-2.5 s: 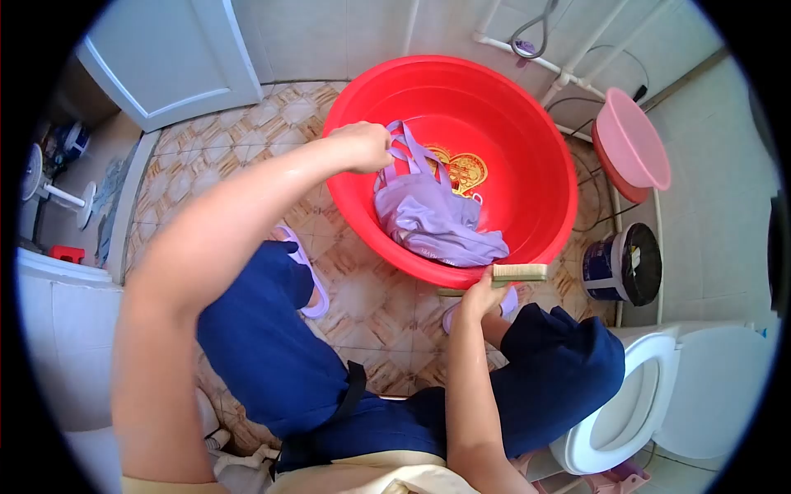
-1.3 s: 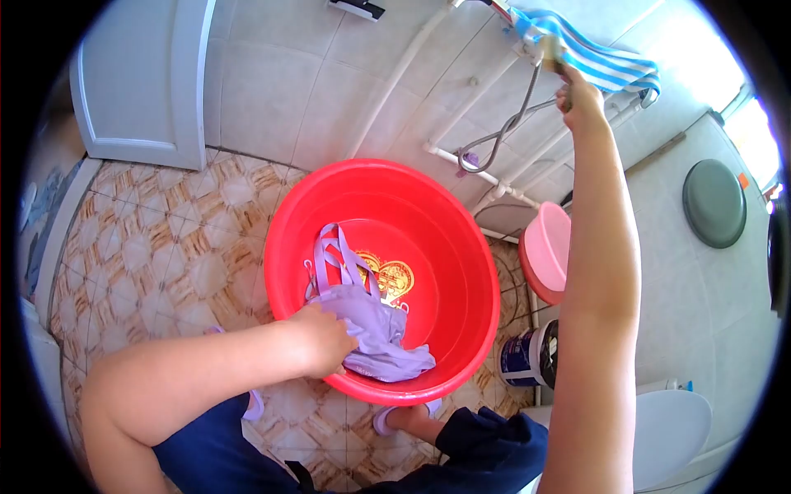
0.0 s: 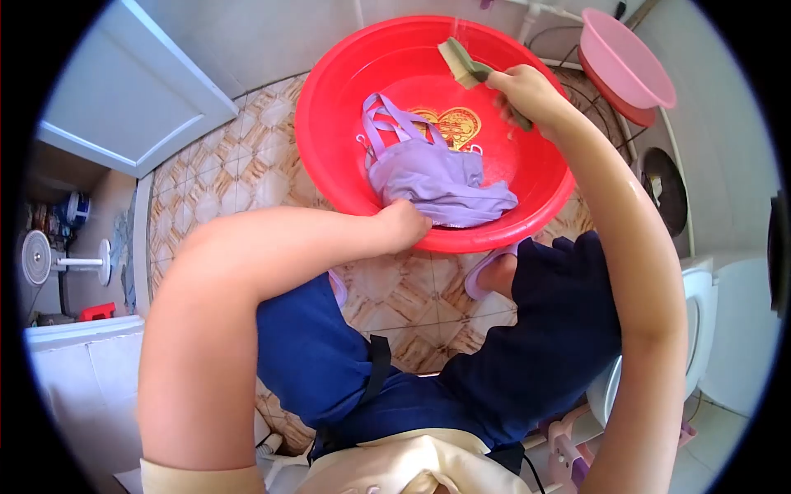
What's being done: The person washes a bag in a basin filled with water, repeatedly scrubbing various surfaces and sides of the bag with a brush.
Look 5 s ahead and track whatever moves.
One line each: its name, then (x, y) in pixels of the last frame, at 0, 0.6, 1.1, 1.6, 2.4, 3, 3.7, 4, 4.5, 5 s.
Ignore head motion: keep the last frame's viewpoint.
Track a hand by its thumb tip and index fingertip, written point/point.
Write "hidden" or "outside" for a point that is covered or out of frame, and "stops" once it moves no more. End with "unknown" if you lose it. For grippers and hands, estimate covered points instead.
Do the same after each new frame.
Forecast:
large red basin: (435, 132) (438, 132) (448, 114) (447, 101) (439, 109) (438, 122) (422, 143) (422, 143) (422, 143) (407, 141)
lavender tote bag: (433, 183) (433, 183) (433, 183) (433, 183) (433, 183) (433, 183) (433, 183) (433, 183) (427, 152) (415, 176)
green scrubbing brush: (472, 69) (549, 57) (578, 79) (583, 119) (591, 104) (581, 135) (532, 194) (487, 139) (466, 186) (399, 218)
left hand: (412, 233)/(413, 225) (420, 237)/(423, 224) (439, 191)/(448, 177) (428, 164)/(454, 134) (415, 182)/(415, 143) (324, 141)/(321, 115) (325, 146)/(325, 120) (296, 146)/(296, 122) (288, 145)/(286, 124) (305, 155)/(304, 134)
right hand: (488, 83)/(494, 97) (557, 74)/(552, 83) (589, 112)/(585, 113) (585, 132)/(583, 142) (587, 127)/(583, 127) (577, 159)/(572, 160) (537, 203)/(548, 205) (493, 152)/(507, 152) (477, 197)/(479, 193) (411, 253)/(408, 227)

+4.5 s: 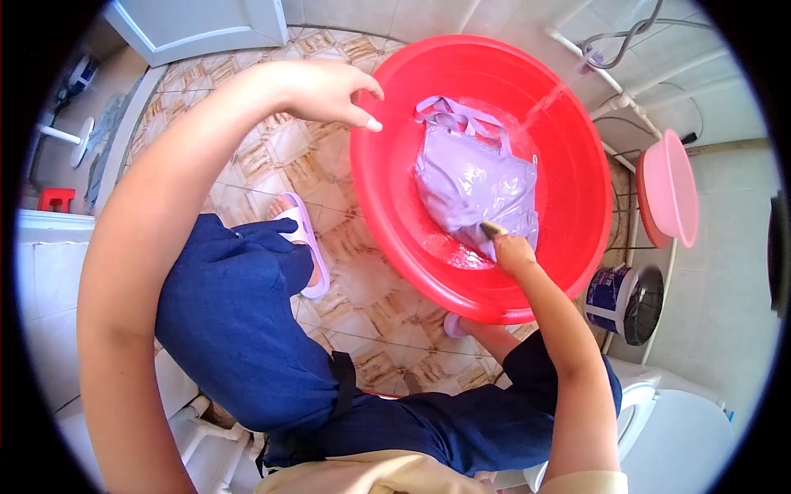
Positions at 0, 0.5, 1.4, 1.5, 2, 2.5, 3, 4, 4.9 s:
large red basin: (481, 178) (480, 180) (504, 195) (500, 200) (491, 203) (482, 204) (489, 195) (494, 191) (506, 206)
lavender tote bag: (477, 188) (501, 241) stops
green scrubbing brush: (493, 233) (432, 250) (461, 260) (453, 273) (449, 271) (443, 267) hidden hidden (441, 271)
left hand: (375, 130)/(374, 97) (385, 149)/(384, 118) (385, 132)/(383, 101) (387, 133)/(384, 101) (384, 139)/(381, 106) (406, 136)/(393, 113) (464, 158)/(455, 144) (496, 169)/(491, 154) (459, 188)/(465, 150)
right hand: (500, 250)/(501, 246) (431, 290)/(437, 262) (477, 316)/(476, 294) (474, 326)/(472, 305) (467, 325)/(464, 300) (452, 324)/(457, 290) (455, 325)/(454, 291) (458, 321)/(458, 292) (452, 308)/(451, 295)

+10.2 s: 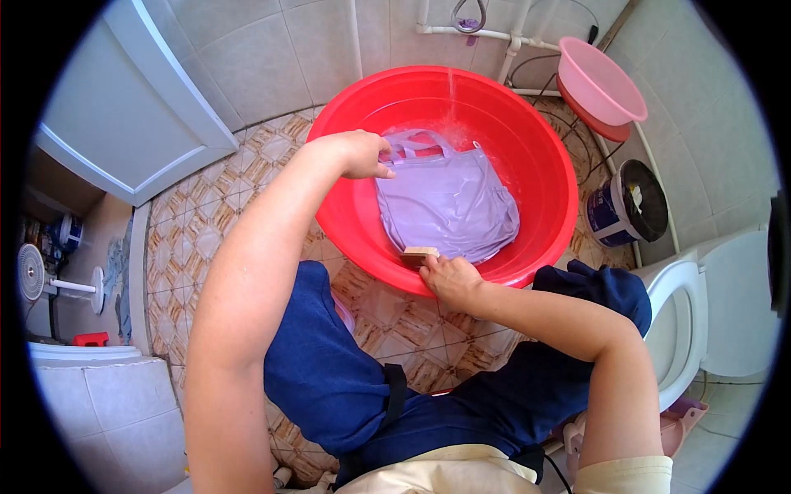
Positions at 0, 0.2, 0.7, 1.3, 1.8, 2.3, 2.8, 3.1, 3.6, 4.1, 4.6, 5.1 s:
lavender tote bag: (445, 203) (445, 203) (445, 203) (445, 203) (445, 203) (445, 203) (445, 203) (445, 203) (445, 203) (445, 203) (445, 203) (404, 161)
green scrubbing brush: (420, 256) (420, 256) (420, 257) (420, 258) (416, 257) (409, 259) (408, 249) (407, 244) (400, 237) (418, 241) (512, 179) (461, 194)
right hand: (439, 286)/(433, 273) (435, 285)/(432, 274) (436, 287)/(431, 274) (437, 290)/(432, 276) (433, 288)/(429, 276) (430, 292)/(422, 277) (423, 282)/(420, 267) (421, 271)/(417, 262) (409, 267)/(409, 253) (433, 244)/(432, 233) (514, 189)/(519, 191) (455, 204)/(463, 207)

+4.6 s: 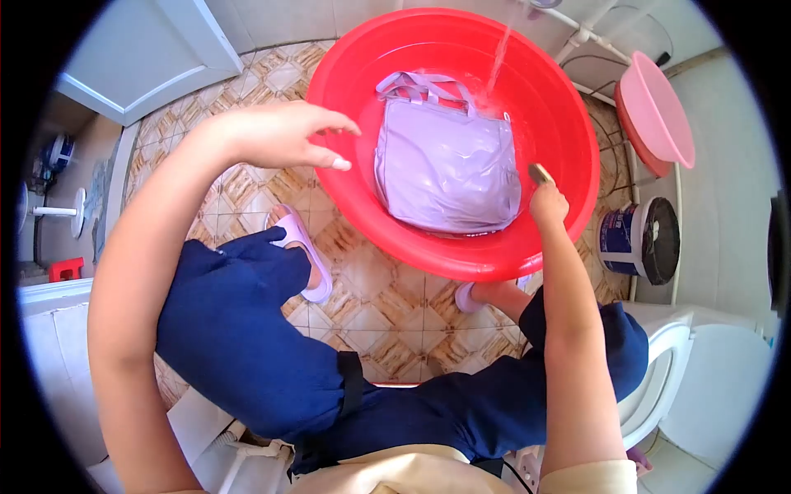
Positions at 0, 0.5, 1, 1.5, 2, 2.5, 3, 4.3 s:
lavender tote bag: (446, 164) (440, 126) (431, 118) (430, 112) (420, 128) (270, 224) (414, 77) (461, 146)
green scrubbing brush: (541, 177) (480, 175) (367, 157) (420, 157) (415, 184) (483, 129) outside (493, 185)
left hand: (344, 168)/(351, 130) (318, 142)/(325, 117) (338, 140)/(346, 115) (312, 145)/(319, 119) (309, 145)/(315, 119) (349, 139)/(354, 104) (357, 130)/(383, 36) (409, 218)/(436, 191)
right hand: (541, 189)/(545, 191) (472, 185)/(478, 189) (375, 184)/(382, 179) (423, 183)/(436, 171) (430, 219)/(440, 210) (482, 163)/(478, 176) outside (485, 212)/(486, 218)

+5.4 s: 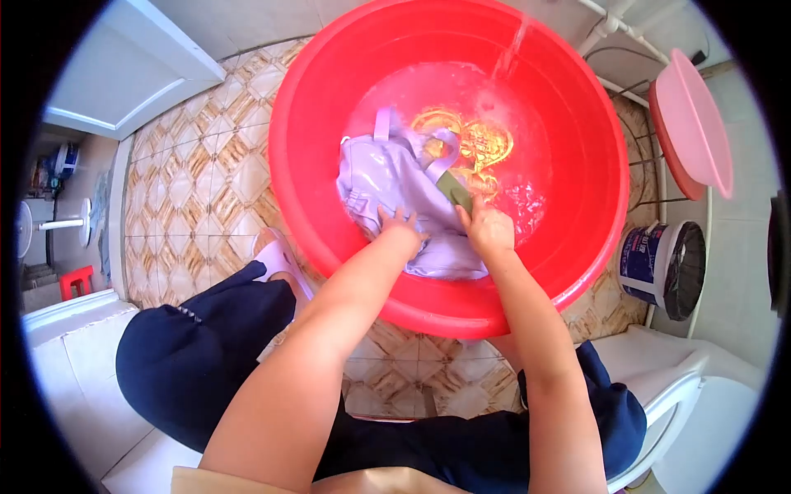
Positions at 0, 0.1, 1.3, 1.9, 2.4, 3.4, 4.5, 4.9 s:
lavender tote bag: (402, 200) (401, 200) (420, 112) (454, 166) (434, 188) (430, 185) (442, 188) (442, 185)
green scrubbing brush: (455, 193) (452, 202) (659, 91) (542, 139) hidden hidden (467, 142) (485, 131)
right hand: (459, 208)/(480, 203) (457, 218)/(476, 211) (588, 182)/(607, 147) (530, 185)/(544, 174) unknown

